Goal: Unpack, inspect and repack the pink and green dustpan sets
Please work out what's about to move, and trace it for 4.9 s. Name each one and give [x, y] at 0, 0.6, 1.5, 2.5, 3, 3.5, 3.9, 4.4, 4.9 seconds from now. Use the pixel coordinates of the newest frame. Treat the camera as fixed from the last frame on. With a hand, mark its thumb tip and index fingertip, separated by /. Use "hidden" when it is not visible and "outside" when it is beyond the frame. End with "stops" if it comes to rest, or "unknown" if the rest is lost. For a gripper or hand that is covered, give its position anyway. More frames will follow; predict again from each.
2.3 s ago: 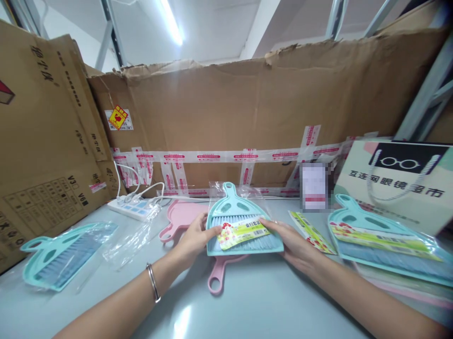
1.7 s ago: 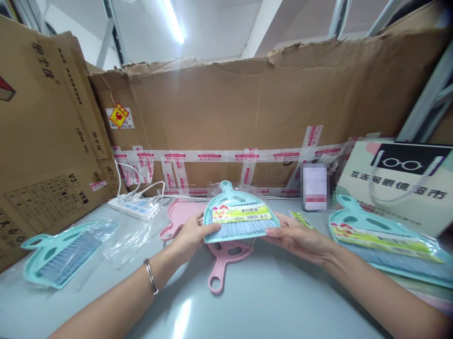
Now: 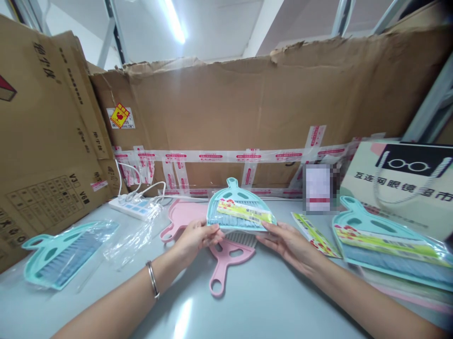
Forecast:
green dustpan: [239, 210] [249, 206] [241, 206] [395, 220] [397, 223] [400, 228] [404, 232] stops
green brush with blue bristles: [239, 202] [249, 200] [242, 196] [389, 207] [391, 211] [393, 216] [395, 223] stops
yellow-green label card: [243, 212] [251, 199] [240, 205] [393, 216] [396, 222] [402, 231] [409, 242] stops
clear plastic bag: [239, 211] [247, 212] [239, 206] [392, 223] [395, 226] [399, 231] [404, 236] stops
pink dustpan: [184, 216] [184, 216] [184, 216] [184, 216] [184, 216] [191, 212] [238, 223] [245, 235] [192, 190]
left hand: [222, 225]/[219, 228] [220, 241]/[219, 194] [214, 216]/[204, 200] [202, 201]/[202, 201] [193, 196]/[194, 196] [188, 222]/[194, 227] [204, 223]/[214, 231] [217, 217]/[223, 207] [175, 192]/[174, 186]
right hand: [260, 223]/[258, 220] [265, 214]/[264, 213] [262, 219]/[258, 212] [421, 229]/[405, 217] unknown

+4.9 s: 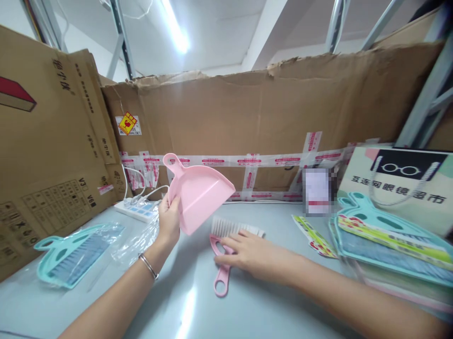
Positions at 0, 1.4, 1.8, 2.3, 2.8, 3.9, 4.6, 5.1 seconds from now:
pink dustpan: [198, 193] [238, 240] [243, 244] [242, 246] [235, 241] [235, 234] [232, 218] [242, 228]
pink brush with white bristles: [230, 247] [242, 231] [242, 235] [242, 238] [234, 232] [233, 221] [227, 207] [236, 215]
yellow-green label card: [314, 236] [314, 236] [314, 236] [314, 236] [313, 237] [238, 239] [236, 219] [248, 228]
clear plastic bag: [136, 239] [136, 239] [136, 239] [136, 239] [136, 239] [136, 239] [136, 239] [147, 230]
left hand: [182, 195]/[181, 190] [226, 221]/[227, 215] [227, 224]/[229, 219] [227, 226]/[230, 215] [221, 220]/[224, 211] [221, 213]/[224, 215] [223, 218]/[212, 199] [169, 218]/[167, 212]
right hand: [239, 258]/[224, 264] [237, 196]/[241, 197] [237, 208]/[234, 209] [234, 210]/[233, 214] [305, 225]/[292, 217] [239, 230]/[250, 224] [244, 225]/[242, 219] [247, 227]/[250, 220]

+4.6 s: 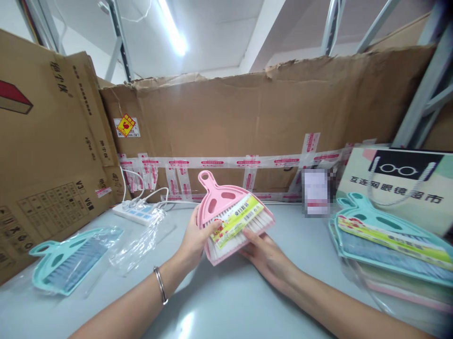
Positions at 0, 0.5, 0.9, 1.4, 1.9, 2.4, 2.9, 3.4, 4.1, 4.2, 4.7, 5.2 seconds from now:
pink dustpan: [232, 220] [242, 229] [251, 222] [256, 230] [242, 255] [249, 242] [261, 222] [241, 225] [242, 219] [244, 215] [243, 211] [242, 209]
pink brush with white bristles: [226, 209] [236, 217] [244, 210] [249, 219] [235, 241] [241, 229] [255, 209] [237, 213] [242, 213] [242, 209] [240, 203] [241, 201]
yellow-green label card: [236, 221] [248, 229] [257, 221] [262, 229] [248, 249] [251, 237] [267, 228] [242, 223] [243, 214] stops
clear plastic bag: [139, 244] [145, 234] [189, 232] [184, 224] [193, 210] [220, 206] [252, 204] [239, 213] [244, 218] [244, 219] [244, 216] [242, 209]
left hand: [223, 220]/[211, 201] [168, 220]/[165, 214] [201, 236]/[203, 225] [197, 230]/[196, 235] [194, 212]/[197, 214] [228, 232]/[232, 233] [230, 224]/[214, 205] [227, 224]/[223, 218] [227, 230]/[225, 216] [224, 225]/[220, 219] [225, 234]/[226, 208] [221, 221]/[218, 212]
right hand: [244, 227]/[241, 221] [247, 229]/[249, 222] [253, 220]/[255, 215] [259, 230]/[260, 222] [250, 244]/[244, 238] [251, 237]/[248, 232] [264, 226]/[268, 214] [266, 224]/[271, 222] [263, 233]/[257, 218] [262, 230]/[261, 220] [265, 227]/[267, 226] [264, 223]/[263, 217]

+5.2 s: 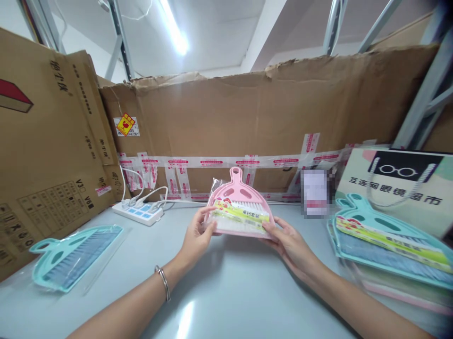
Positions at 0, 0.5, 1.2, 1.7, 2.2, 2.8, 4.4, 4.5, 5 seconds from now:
green dustpan: [389, 233] [389, 233] [389, 233] [389, 233] [389, 233] [389, 233] [386, 237] [384, 229] [228, 214]
green brush with blue bristles: [382, 224] [382, 224] [382, 224] [382, 224] [382, 224] [382, 224] [379, 225] [379, 217] [222, 205]
yellow-green label card: [392, 240] [392, 240] [392, 240] [392, 240] [392, 240] [392, 240] [384, 235] [382, 230] [226, 212]
clear plastic bag: [389, 235] [389, 235] [389, 235] [389, 235] [389, 235] [389, 235] [388, 241] [387, 235] [238, 228]
pink dustpan: [239, 209] [235, 218] [243, 223] [245, 228] [243, 228] [230, 234] [189, 221] stops
pink brush with white bristles: [239, 201] [233, 208] [238, 212] [240, 217] [238, 217] [231, 228] [224, 258] stops
yellow-green label card: [241, 213] [240, 224] [251, 224] [254, 228] [253, 226] [293, 247] stops
clear plastic bag: [237, 209] [233, 224] [229, 225] [214, 205] [133, 241] stops
left hand: [218, 221]/[215, 212] [215, 214]/[211, 209] [208, 209]/[219, 222] [190, 198]/[189, 200] [205, 212]/[201, 194] [225, 225]/[224, 209] [193, 237]/[206, 229] [205, 234]/[216, 225] [208, 206]/[202, 207]
right hand: [260, 223]/[261, 217] [259, 224]/[258, 220] [257, 223]/[259, 219] [262, 223]/[263, 219] [261, 221]/[258, 218] [234, 223]/[229, 208] [437, 238]/outside [428, 230]/[438, 241] [260, 201]/[260, 200]

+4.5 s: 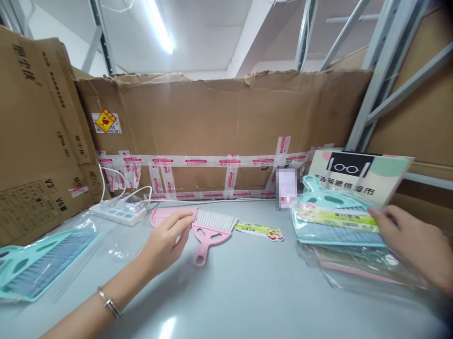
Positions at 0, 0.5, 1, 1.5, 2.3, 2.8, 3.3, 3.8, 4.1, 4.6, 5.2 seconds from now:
green dustpan: [334, 215] [207, 209] [208, 204] [251, 191] [207, 207] [180, 210] [184, 214] stops
green brush with blue bristles: [331, 205] [202, 200] [201, 198] [248, 189] [199, 199] [208, 219] [214, 227] stops
yellow-green label card: [336, 218] [209, 207] [212, 208] [226, 216] hidden hidden hidden hidden hidden hidden hidden
clear plastic bag: [334, 218] [217, 219] [209, 208] [150, 195] [125, 210] stops
green dustpan: [320, 236] [320, 236] [320, 236] [320, 236] [320, 236] [320, 236] [283, 227] [237, 216] [198, 205] [209, 204] [251, 189]
green brush with blue bristles: hidden [327, 220] [327, 220] [327, 220] [327, 220] [327, 220] [290, 214] [232, 205] [198, 199] [205, 198] [247, 186]
yellow-green label card with white back: hidden [327, 227] [327, 227] [327, 227] [327, 227] [327, 227] [281, 220] [236, 214] [203, 206] [219, 206] [238, 213]
clear plastic bag: hidden [331, 231] [331, 231] [331, 231] [331, 231] [331, 231] [295, 231] [244, 231] [211, 219] [214, 211] [197, 200]
left hand: [188, 228]/[198, 219] [192, 202]/[186, 204] [192, 203]/[182, 216] [140, 190]/[136, 198] [206, 221]/[207, 201] [170, 215]/[174, 217] [178, 209]/[184, 209] [207, 210]/[203, 193] [191, 202]/[181, 198] [188, 198]/[186, 208] [192, 200]/[191, 187]
right hand: [365, 214]/[371, 222] [239, 196]/[239, 195] [231, 205]/[231, 208] [265, 194]/[266, 196] [216, 211]/[212, 197] [221, 224]/[213, 224] unknown

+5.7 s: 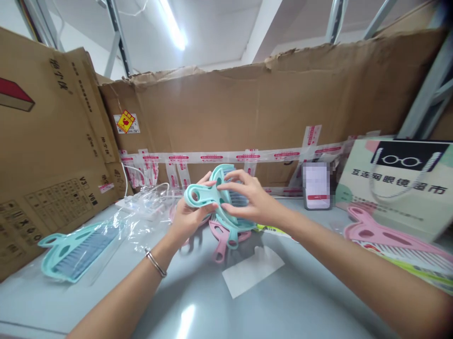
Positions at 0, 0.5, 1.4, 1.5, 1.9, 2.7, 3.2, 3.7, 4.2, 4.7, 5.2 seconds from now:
green dustpan: [223, 198] [192, 204] [199, 206] [199, 206] [199, 206] [199, 206] [199, 206] [199, 206] [199, 206] [199, 206] hidden
green brush with blue bristles: [223, 195] [228, 220] [243, 217] stops
pink dustpan: [400, 247] [400, 247] [377, 259] [374, 256] [302, 212] [236, 177] [254, 197] hidden hidden [219, 197] [217, 204]
pink brush with white bristles: [391, 240] [391, 240] [365, 244] [363, 242] [297, 205] [229, 176] [248, 195] [226, 200] [232, 204] [302, 188] [293, 196]
clear plastic bag: [399, 250] [399, 250] [377, 263] [374, 260] [304, 211] [232, 180] [184, 180] [149, 209] stops
left hand: [217, 203]/[215, 186] [187, 202]/[188, 196] [190, 197]/[195, 194] [190, 197]/[196, 194] [227, 211]/[228, 203] [206, 173]/[211, 179] [169, 171]/[153, 166] [212, 192]/[213, 180] [230, 200]/[231, 186] [193, 184]/[198, 172] [190, 185]/[200, 179]
right hand: [227, 198]/[221, 188] [242, 216]/[232, 218] [375, 223]/[387, 232] [369, 224]/[381, 230] [312, 178]/[305, 178] [252, 186]/[257, 188] [266, 196]/[281, 194] [253, 202]/[264, 192] [233, 208]/[231, 206] [297, 177]/[299, 180] [293, 187]/[299, 190]

